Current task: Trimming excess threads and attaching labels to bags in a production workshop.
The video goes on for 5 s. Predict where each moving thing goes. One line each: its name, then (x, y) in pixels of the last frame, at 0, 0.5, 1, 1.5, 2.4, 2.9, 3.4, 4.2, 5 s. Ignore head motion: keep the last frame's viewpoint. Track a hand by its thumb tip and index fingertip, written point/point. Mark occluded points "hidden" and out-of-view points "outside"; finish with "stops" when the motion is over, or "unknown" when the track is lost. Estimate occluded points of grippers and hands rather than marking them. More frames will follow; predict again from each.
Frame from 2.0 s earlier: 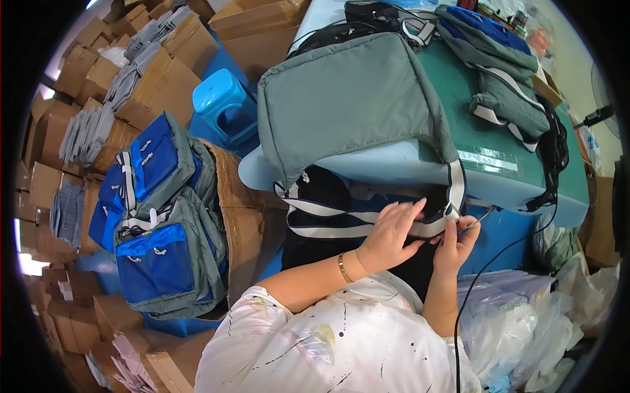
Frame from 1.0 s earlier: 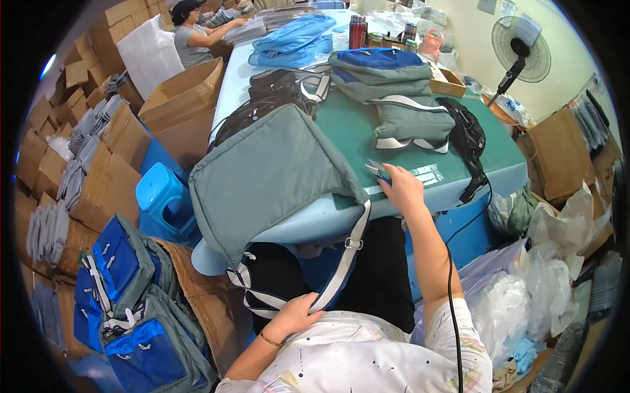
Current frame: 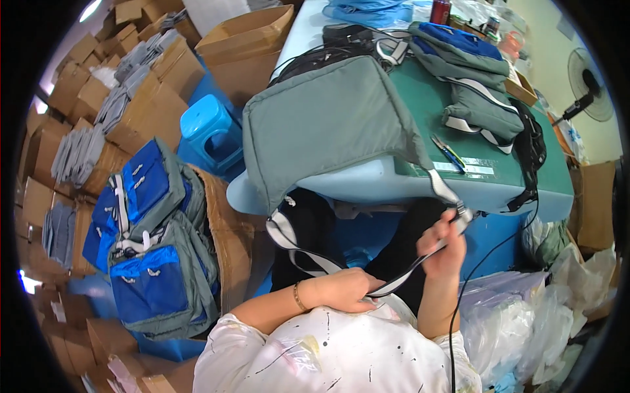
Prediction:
gray-green and blue shoulder bag with striped strap: (330, 123) (336, 123) (342, 126) (340, 127) (338, 124) (342, 122) (342, 124) (352, 127) (356, 129)
left hand: (372, 308)/(378, 292) (299, 255)/(303, 233) (260, 191)/(244, 183) (377, 237)/(380, 227) (346, 250)/(347, 226) (363, 245)/(352, 212) (373, 229)/(358, 198) (378, 222)/(368, 192) (394, 224)/(387, 198)
right hand: (457, 224)/(446, 213) (484, 197)/(464, 190) (448, 221)/(435, 224) (395, 234)/(398, 226) (364, 233)/(356, 213) (369, 230)/(356, 205) (384, 206)/(382, 189) (398, 213)/(401, 202) (391, 234)/(407, 222)

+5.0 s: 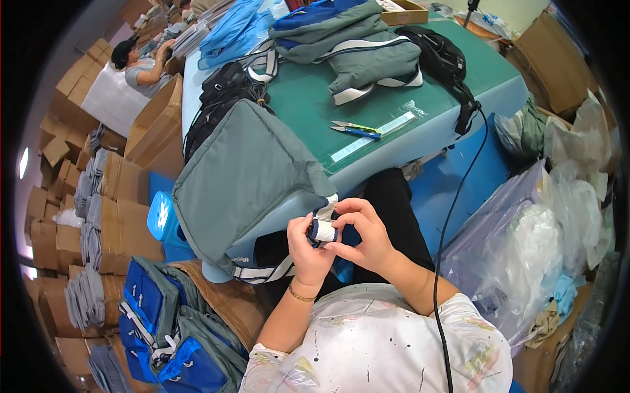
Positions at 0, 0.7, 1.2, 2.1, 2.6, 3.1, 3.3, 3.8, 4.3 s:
gray-green and blue shoulder bag with striped strap: (246, 177) (248, 174) (248, 175) (244, 174) (243, 175) (242, 177) (230, 188) (148, 219) (262, 284)
left hand: (337, 230)/(310, 215) (347, 225)/(323, 216) (340, 234)/(329, 205) (335, 232)/(309, 202) (371, 254)/(370, 238) (304, 280)/(295, 257) (306, 237)/(303, 203) unknown
right hand: (333, 244)/(338, 227) (360, 212)/(369, 207) (366, 195)/(352, 197) (341, 186)/(339, 190) (331, 216)/(329, 207) (355, 171)/(339, 180) (318, 231)/(313, 237) (354, 261)/(343, 232) (442, 144)/(421, 147)

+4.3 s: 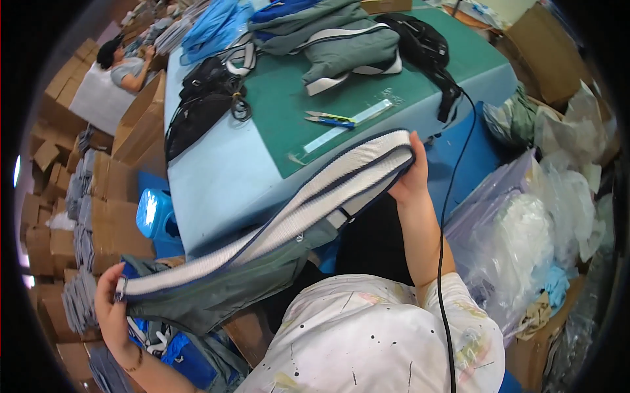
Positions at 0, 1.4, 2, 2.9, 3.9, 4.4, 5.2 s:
gray-green and blue shoulder bag with striped strap: (231, 280) (316, 259) (328, 269) (315, 255) (315, 256) (314, 258) (307, 254)
left hand: (118, 294)/(115, 266) (184, 344)/(185, 301) (347, 258)/(338, 198) (242, 248)/(256, 250) (236, 260)/(260, 269) (247, 257)/(269, 263) (241, 228)/(259, 238)
right hand: (421, 133)/(397, 136) (354, 173)/(353, 151) (342, 196)/(333, 176) (346, 239)/(336, 212) (364, 247)/(345, 232) (350, 232)/(346, 221) (348, 216)/(347, 202)

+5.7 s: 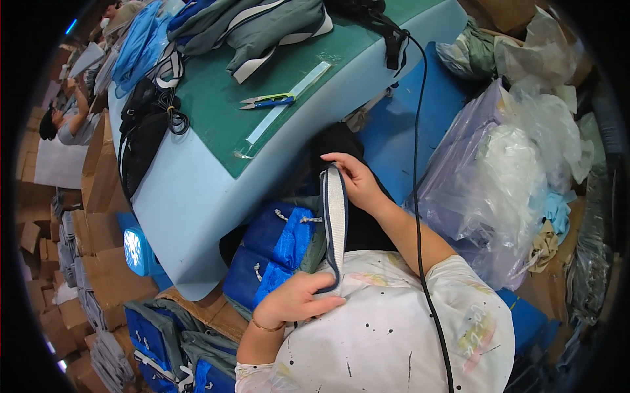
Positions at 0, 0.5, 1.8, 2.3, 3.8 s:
gray-green and blue shoulder bag with striped strap: (279, 251) (285, 256) (290, 248) (283, 251) (245, 270)
left hand: (340, 299)/(329, 298) (201, 268)/(221, 277) (248, 233)/(255, 232) (267, 271)/(273, 248) (269, 333)/(286, 316)
right hand: (336, 170)/(325, 159) (347, 225)/(338, 219) (332, 195)/(316, 182) (330, 176)/(329, 168) (363, 67)/(325, 25)

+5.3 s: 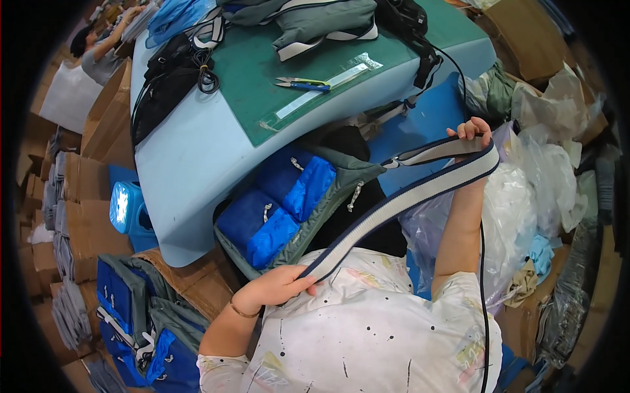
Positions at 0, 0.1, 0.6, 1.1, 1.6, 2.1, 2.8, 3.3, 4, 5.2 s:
gray-green and blue shoulder bag with striped strap: (287, 206) (286, 208) (290, 206) (289, 208) (286, 209) (282, 214) (282, 218) (281, 217) stops
left hand: (315, 284)/(316, 283) (320, 275)/(326, 275) (330, 242)/(340, 248) (349, 246)/(365, 252) (350, 284)/(368, 269) (352, 297)/(342, 248) (339, 280)/(329, 273) (327, 288)/(314, 281) (310, 290)/(303, 265) (323, 273)/(316, 259)
right hand: (490, 135)/(473, 118) (495, 139)/(474, 122) (341, 281)/(329, 261) (333, 289)/(316, 289) (381, 229)/(358, 227) (398, 186)/(381, 188) (389, 189)/(374, 185) (391, 189)/(374, 188) (371, 204)/(360, 201) (353, 203)/(351, 201)

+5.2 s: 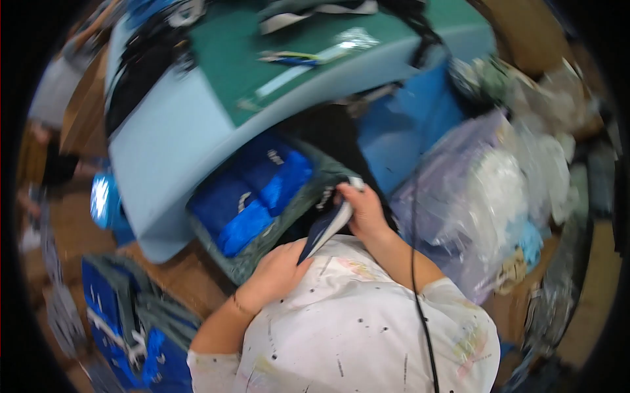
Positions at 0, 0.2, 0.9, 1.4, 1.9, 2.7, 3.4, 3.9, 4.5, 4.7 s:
gray-green and blue shoulder bag with striped strap: (261, 201) (262, 201) (276, 200) (267, 201) (264, 198) (263, 200) (266, 199) (263, 199) (251, 203) (249, 203)
white label strip: hidden hidden hidden hidden hidden hidden hidden (449, 240) (303, 226) (288, 213)
left hand: (311, 264)/(303, 249) (295, 263)/(298, 244) (300, 242)/(307, 241) (291, 240)/(301, 238) (295, 236)/(299, 230) (284, 236)/(291, 230) (291, 235)/(297, 233) (291, 236)/(298, 231) (299, 242)/(310, 233) (298, 243)/(306, 234)
right hand: (340, 187)/(337, 185) (327, 181)/(323, 179) (495, 223)/(495, 224) (474, 218)/(480, 216) (469, 234)/(477, 233) (478, 229)/(474, 227) (481, 218)/(480, 217) (441, 241)/(438, 240) (329, 244)/(314, 239) (313, 233)/(299, 232)

